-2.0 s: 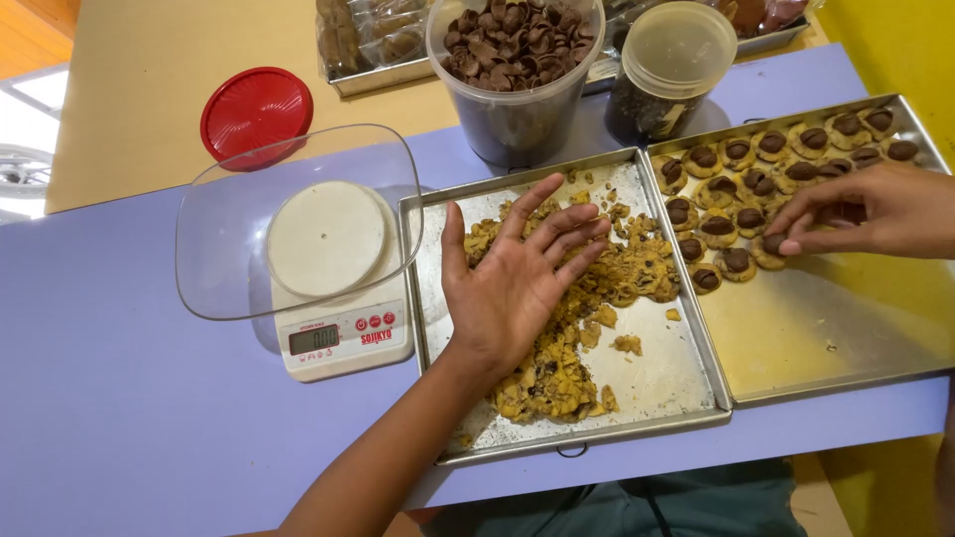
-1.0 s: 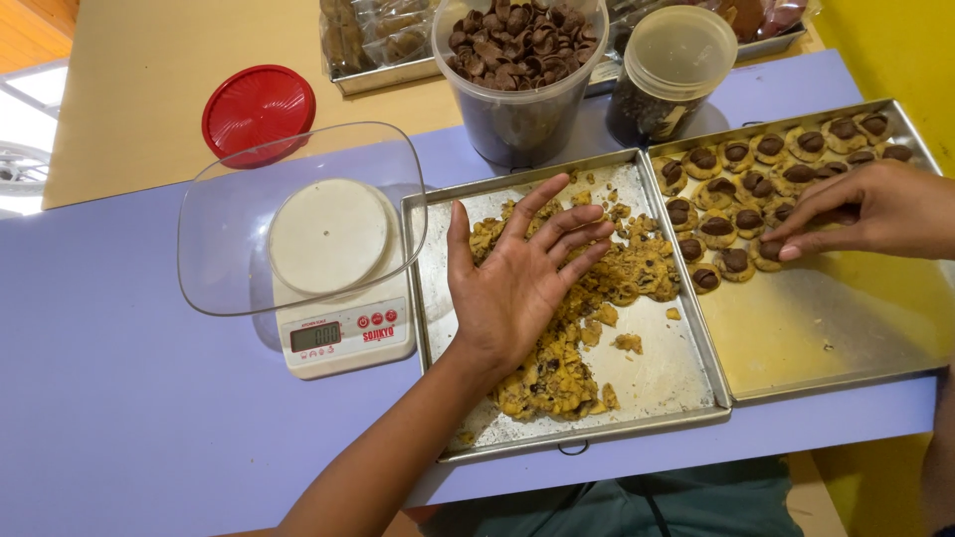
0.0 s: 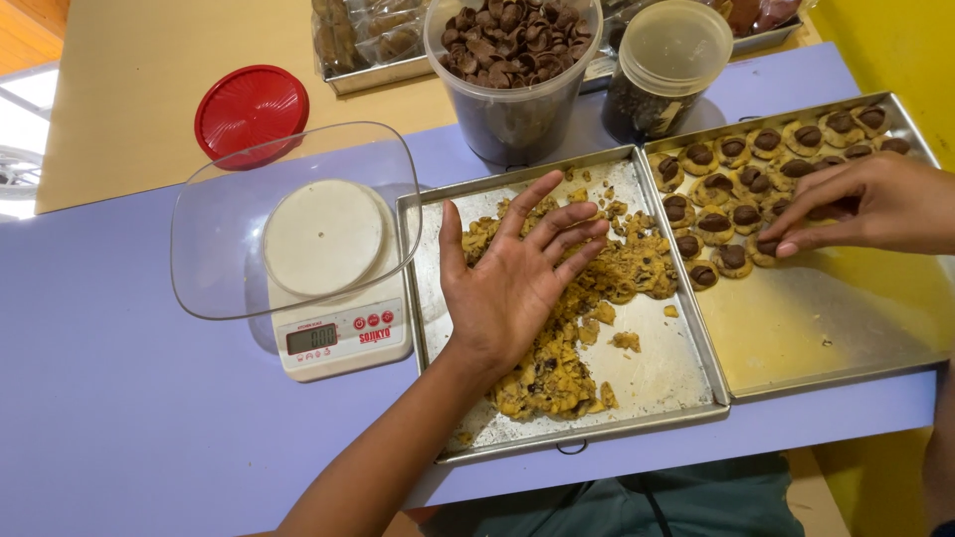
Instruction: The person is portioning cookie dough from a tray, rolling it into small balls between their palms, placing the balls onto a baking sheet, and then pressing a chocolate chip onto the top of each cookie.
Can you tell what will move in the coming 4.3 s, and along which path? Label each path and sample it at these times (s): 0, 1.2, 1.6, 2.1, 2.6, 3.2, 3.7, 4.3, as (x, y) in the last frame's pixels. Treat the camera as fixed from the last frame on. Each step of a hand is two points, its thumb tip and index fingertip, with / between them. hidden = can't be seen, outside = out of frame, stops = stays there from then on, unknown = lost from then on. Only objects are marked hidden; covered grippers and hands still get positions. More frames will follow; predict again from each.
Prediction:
small cookie dough ball: hidden hidden hidden hidden (583, 220) (523, 284) (515, 280) hidden
left hand: (450, 204)/(559, 178) (426, 210)/(527, 178) (430, 210)/(529, 178) (433, 212)/(530, 182) (427, 217)/(509, 187) (483, 206)/(575, 192) (478, 209)/(568, 190) (457, 210)/(568, 183)
right hand: (788, 256)/(760, 239) (619, 253)/(582, 221) (634, 234)/(612, 228) (632, 212)/(596, 211) (587, 213)/(567, 219) (540, 301)/(526, 265) (523, 295)/(511, 257) (529, 300)/(520, 284)

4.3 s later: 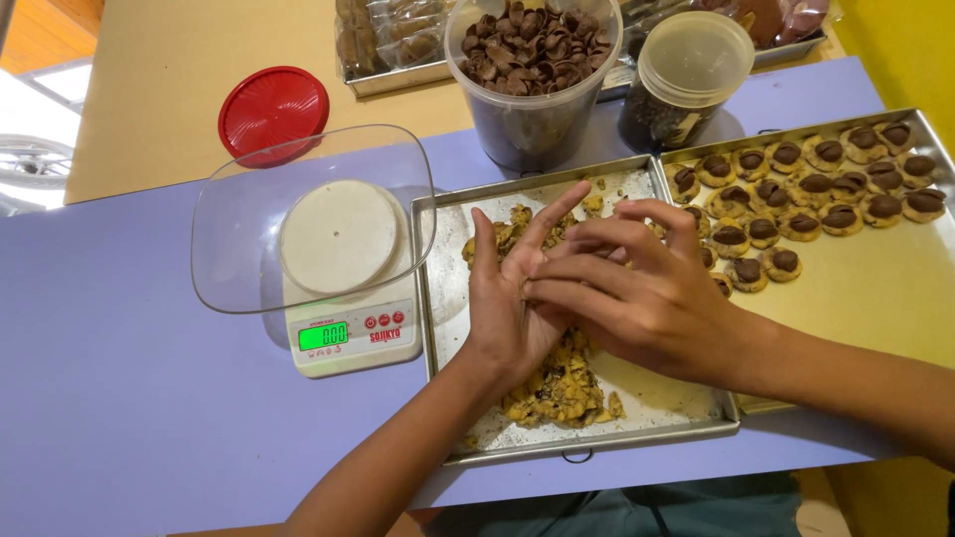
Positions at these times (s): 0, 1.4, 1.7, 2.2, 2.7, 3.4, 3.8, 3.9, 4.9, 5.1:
small cookie dough ball: hidden hidden (545, 286) (552, 280) hidden hidden hidden (538, 282) (535, 252) (533, 279)
left hand: (473, 210)/(584, 187) (462, 208)/(578, 185) (462, 207)/(581, 184) (458, 206)/(579, 179) (510, 213)/(592, 193) (513, 214)/(586, 187) (529, 216)/(597, 205) (517, 219)/(593, 193) (514, 215)/(582, 191) (513, 213)/(595, 192)
right hand: (541, 302)/(533, 286) (542, 294)/(531, 264) (543, 292)/(538, 270) (557, 297)/(545, 261) (547, 387)/(519, 318) (590, 325)/(549, 282) (556, 318)/(524, 241) (556, 386)/(524, 315) (559, 280)/(535, 240) (537, 330)/(528, 314)

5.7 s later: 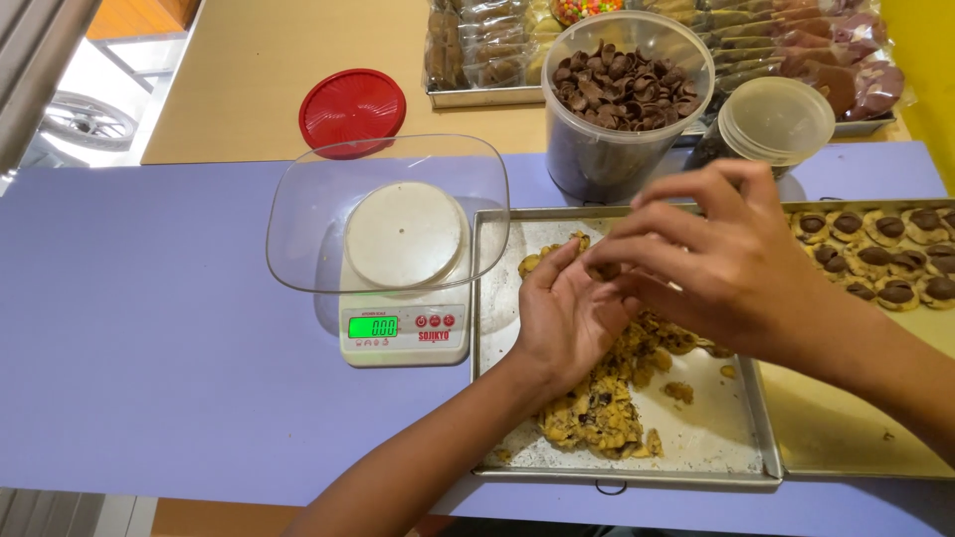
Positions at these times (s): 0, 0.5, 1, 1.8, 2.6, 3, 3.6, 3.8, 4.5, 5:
small cookie dough ball: (603, 268) (422, 209) (406, 228) (404, 233) (405, 232) (401, 242) (508, 237) (593, 264) hidden hidden
left hand: (584, 240)/(629, 237) (588, 251)/(639, 235) (574, 251)/(626, 227) (587, 254)/(632, 239) (573, 251)/(604, 247) (575, 236)/(619, 216) (571, 254)/(572, 238) (575, 255)/(593, 258) (585, 244)/(666, 218) (662, 264)/(740, 178)
right hand: (607, 290)/(603, 254) (426, 206)/(397, 199) (408, 232)/(383, 214) (421, 186)/(381, 159) (414, 228)/(390, 218) (410, 246)/(406, 226) (533, 224)/(467, 208) (631, 265)/(577, 232) (570, 367)/(550, 248) (569, 414)/(532, 259)

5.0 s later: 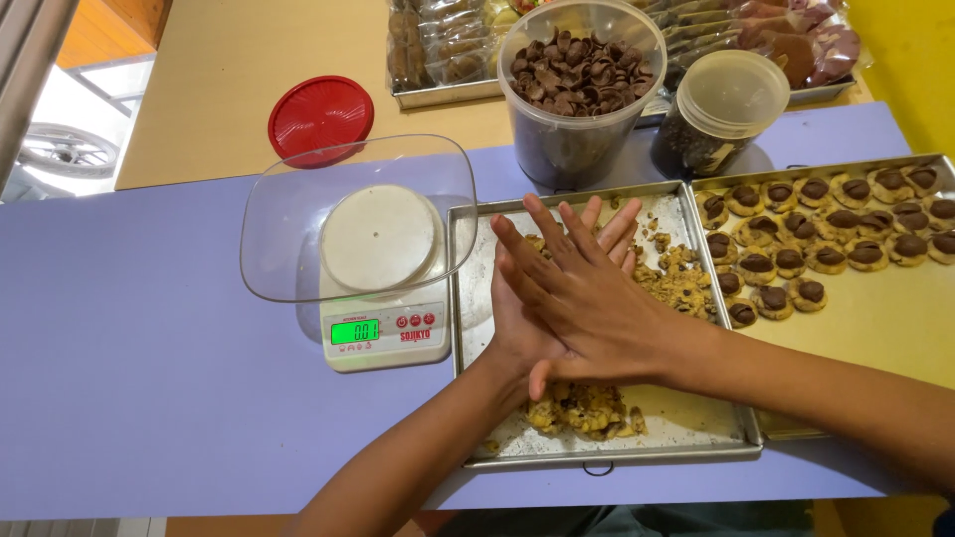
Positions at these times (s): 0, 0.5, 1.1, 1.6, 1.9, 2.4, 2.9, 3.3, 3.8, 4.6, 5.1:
small cookie dough ball: hidden hidden (571, 291) (573, 292) (575, 300) (581, 292) (643, 259) (742, 207) (805, 236) (846, 297) (841, 293)
left hand: (611, 242)/(687, 151) (524, 356)/(496, 232) (495, 216)/(595, 191) (493, 215)/(593, 190) (497, 218)/(602, 195) (493, 216)/(596, 192) (499, 215)/(601, 190) (499, 215)/(604, 190) (498, 218)/(603, 194) (502, 219)/(604, 198) (495, 234)/(580, 207)
right hand: (534, 396)/(490, 249) (559, 380)/(503, 244) (590, 286)/(564, 246) (584, 299)/(571, 270) (582, 300)/(589, 287) (594, 292)/(575, 282) (643, 259)/(636, 242) (745, 207)/(732, 182) (798, 233)/(793, 204) (838, 287)/(843, 282) (837, 305)/(854, 289)

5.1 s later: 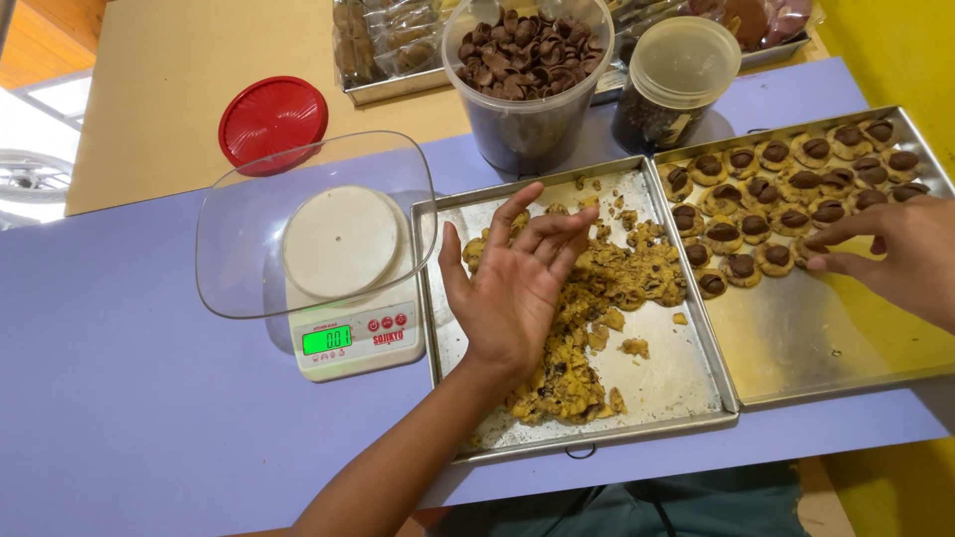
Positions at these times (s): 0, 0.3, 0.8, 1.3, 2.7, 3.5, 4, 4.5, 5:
brown chocolate shell piece: hidden hidden hidden (526, 48) (775, 171) (814, 246) (807, 251) (812, 252) (802, 254)
right hand: (810, 264)/(826, 247) (745, 228)/(746, 198) (593, 58)/(529, 35) (546, 50)/(527, 38) (781, 193)/(765, 142) (813, 263)/(802, 218) (809, 257)/(808, 219) (817, 258)/(819, 222) (815, 240)/(816, 208)

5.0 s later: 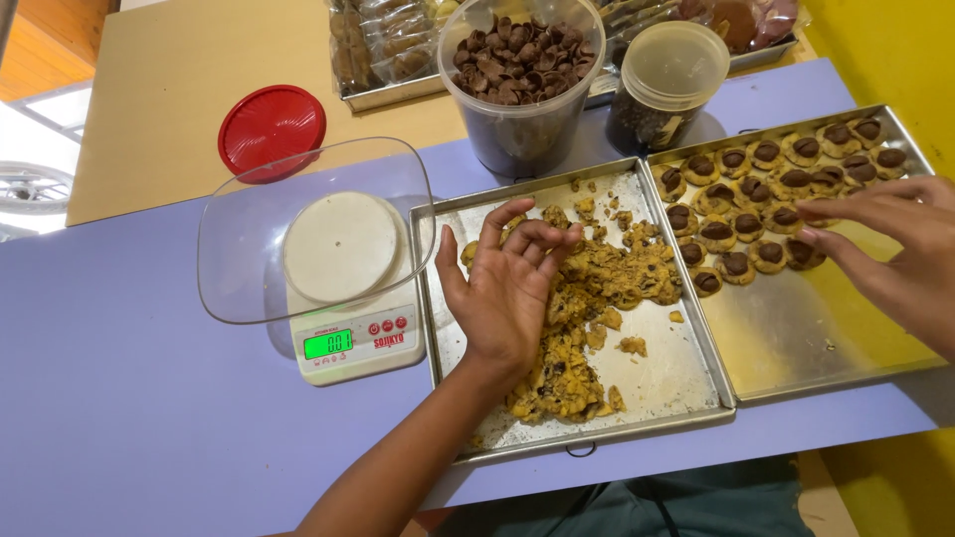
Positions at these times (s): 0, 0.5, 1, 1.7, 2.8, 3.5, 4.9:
left hand: (447, 232)/(530, 210) (424, 241)/(507, 211) (417, 243)/(496, 217) stops
right hand: (806, 238)/(806, 206) (595, 248)/(557, 209) (546, 383)/(522, 423) outside/(244, 497) (609, 219)/(579, 191) (588, 228)/(585, 215) (636, 228)/(637, 233)

